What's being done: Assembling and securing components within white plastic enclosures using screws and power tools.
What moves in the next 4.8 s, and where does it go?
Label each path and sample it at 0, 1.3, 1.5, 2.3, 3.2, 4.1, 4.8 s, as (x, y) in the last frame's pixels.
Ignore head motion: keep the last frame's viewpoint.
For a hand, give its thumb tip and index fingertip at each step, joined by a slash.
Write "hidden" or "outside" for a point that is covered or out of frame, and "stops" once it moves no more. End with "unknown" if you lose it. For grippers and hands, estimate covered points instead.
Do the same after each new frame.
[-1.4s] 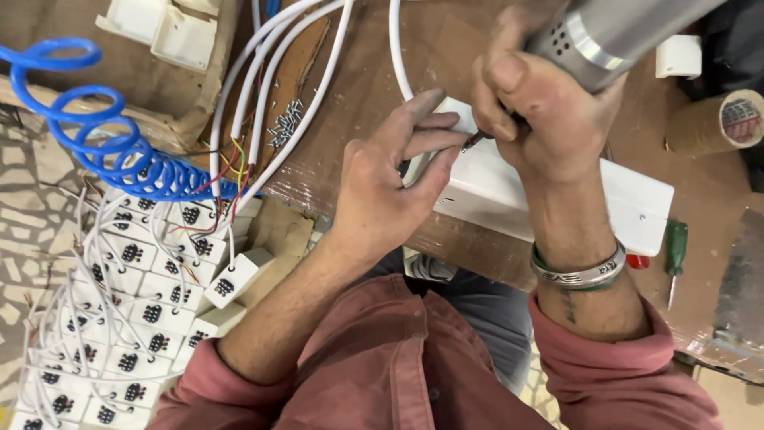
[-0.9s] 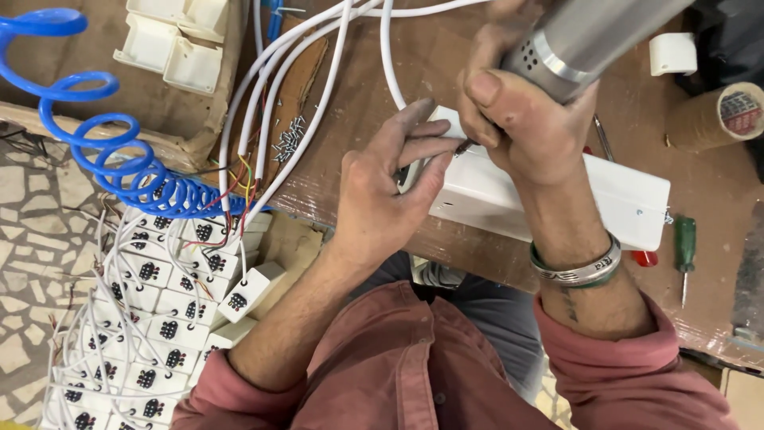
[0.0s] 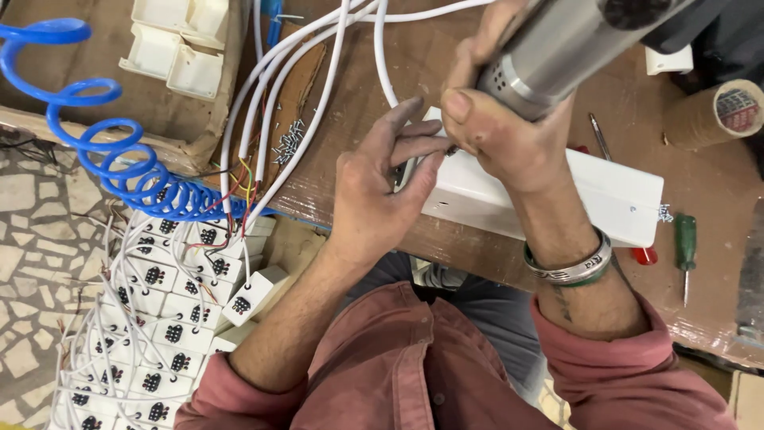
white rectangular enclosure: (535, 189) (525, 251) (534, 271) (525, 173) (493, 225) (512, 192) (484, 180)
silver pneumatic screwdriver: (561, 48) outside outside stops
red-tipped mallet with black grip: hidden (715, 283) (715, 283) (715, 283) (715, 283) (715, 283) (646, 248)
left hand: (439, 161)/(412, 101) (429, 255)/(448, 206) (452, 289)/(463, 248) (463, 115)/(435, 119) (386, 152)/(382, 184) (562, 208)/(519, 148) (562, 239)/(540, 144)
right hand: (446, 106)/(480, 52) (738, 322)/outside (602, 344)/(651, 274) (642, 196)/(584, 207) (619, 225)/(549, 276) (674, 241)/(627, 189) (620, 231)/(651, 214)

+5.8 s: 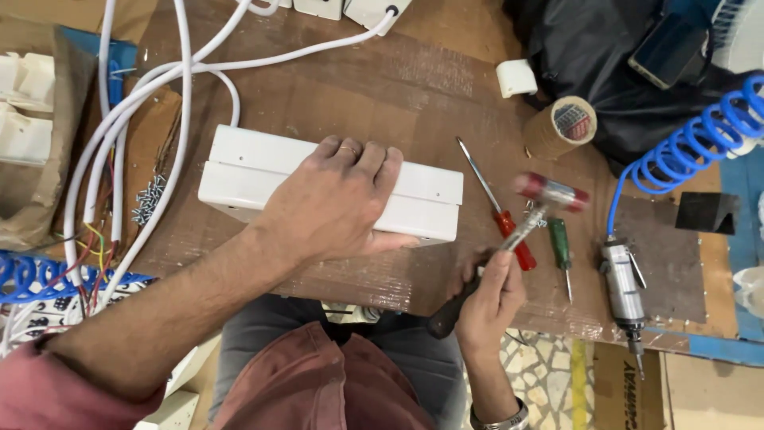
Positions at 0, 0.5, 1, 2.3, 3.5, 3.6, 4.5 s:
red-tipped mallet with black grip: (501, 253) (492, 266) (593, 173) (457, 250) stops
left hand: (417, 238)/(384, 148) (417, 236)/(387, 149) (422, 234)/(384, 150) (423, 223)/(381, 145) (416, 220)/(373, 147) stops
right hand: (502, 255)/(473, 256) (491, 265)/(471, 260) (588, 197)/(576, 125) (534, 199)/(531, 192) (439, 187)/(430, 180) (438, 186)/(433, 177) (436, 186)/(430, 171)

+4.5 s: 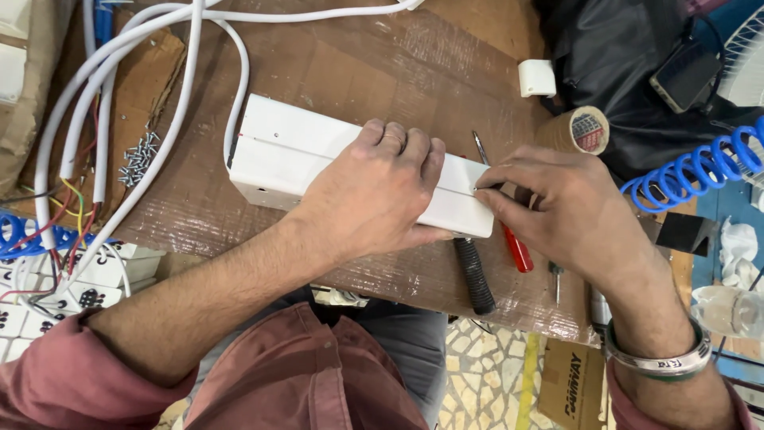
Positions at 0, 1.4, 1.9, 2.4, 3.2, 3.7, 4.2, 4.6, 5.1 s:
white rectangular enclosure: (362, 168) (362, 168) (361, 168) (360, 168) (369, 176) (381, 182) (384, 184) (344, 176) (358, 166)
silver pneumatic screwdriver: (599, 308) (599, 308) (599, 308) (599, 308) (599, 308) (599, 308) (599, 308) (600, 282) (683, 274)
left hand: (457, 227)/(423, 136) (457, 226)/(421, 139) (458, 227)/(421, 137) (455, 223)/(420, 137) (453, 233)/(446, 143) (462, 247)/(451, 155) (460, 243)/(450, 151) (444, 237)/(421, 146) (450, 228)/(465, 141)
right hand: (490, 200)/(488, 183) (487, 202)/(485, 177) (490, 198)/(487, 155) (483, 197)/(489, 175) (480, 201)/(490, 177) (489, 203)/(505, 197) (472, 234)/(508, 191) (586, 284)/(630, 289) (629, 279)/(635, 236)

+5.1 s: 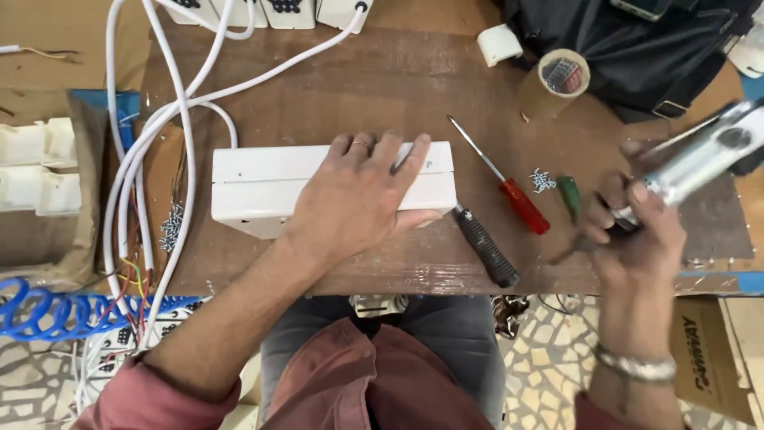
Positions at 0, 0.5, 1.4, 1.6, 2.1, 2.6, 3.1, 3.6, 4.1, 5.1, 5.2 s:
silver pneumatic screwdriver: (692, 165) (500, 33) (447, 45) (466, 47) (468, 65) (445, 47) (452, 58) (470, 71) outside (645, 238) (662, 237)
left hand: (438, 210)/(416, 130) (430, 211)/(417, 136) (431, 208)/(416, 138) (433, 208)/(416, 134) (431, 208)/(413, 138) (429, 210)/(416, 136) (431, 207)/(413, 140) (434, 209)/(416, 143) (471, 212)/(482, 199) (502, 166)/(488, 168) (513, 191)/(507, 187)
right hand: (636, 192)/(632, 148) (438, 62)/(454, 24) (390, 55)/(432, 36) (408, 61)/(441, 52) (402, 98)/(431, 33) (397, 83)/(411, 23) (395, 92)/(422, 43) (405, 105)/(434, 61) (719, 147)/(739, 102) (567, 236)/(584, 240) (575, 235)/(595, 240)

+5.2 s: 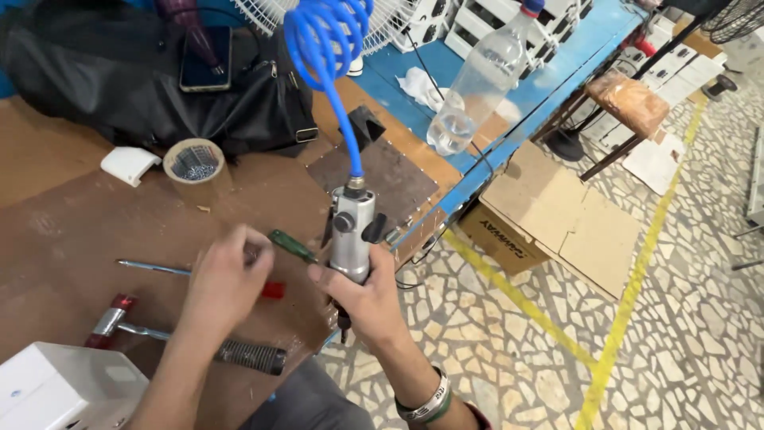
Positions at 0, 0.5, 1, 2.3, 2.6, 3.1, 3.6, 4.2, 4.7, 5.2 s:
white rectangular enclosure: (66, 392) (66, 392) (66, 392) (122, 386) (123, 387) (115, 390) (108, 393) (103, 396) (97, 401) (90, 405)
silver pneumatic screwdriver: (351, 239) (273, 278) (185, 301) outside outside outside outside outside outside outside
left hand: (268, 255)/(265, 253) (193, 405)/(217, 418) outside/(170, 414) outside outside outside outside outside outside outside
right hand: (310, 273)/(330, 264) (207, 345)/(206, 277) (152, 399)/(152, 376) outside outside outside outside outside outside outside

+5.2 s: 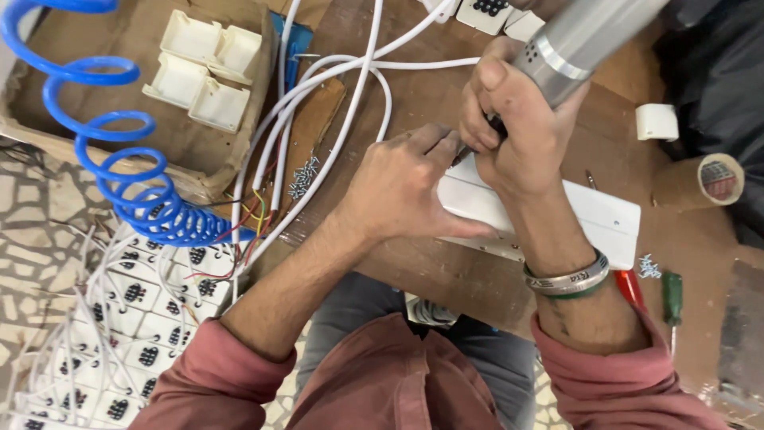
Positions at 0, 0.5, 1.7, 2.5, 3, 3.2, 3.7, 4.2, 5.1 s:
white rectangular enclosure: (519, 209) (523, 217) (518, 214) (491, 209) (460, 205) (450, 198) stops
silver pneumatic screwdriver: (575, 42) (562, 53) (536, 68) outside (727, 356) (753, 363) outside (696, 320) hidden
left hand: (493, 223)/(453, 144) (492, 227)/(459, 141) (486, 224)/(457, 147) (399, 166)/(406, 153) (379, 144)/(359, 142) (329, 121)/(310, 127) (666, 263)/(659, 262) (622, 219)/(617, 223) (561, 339)/(575, 320)
right hand: (487, 71)/(491, 72) (480, 81)/(511, 21) (457, 108)/(486, 22) (712, 304)/(756, 293) (697, 377)/(729, 368) (709, 371)/(723, 375) outside (669, 338)/(720, 336) (566, 315)/(581, 302)

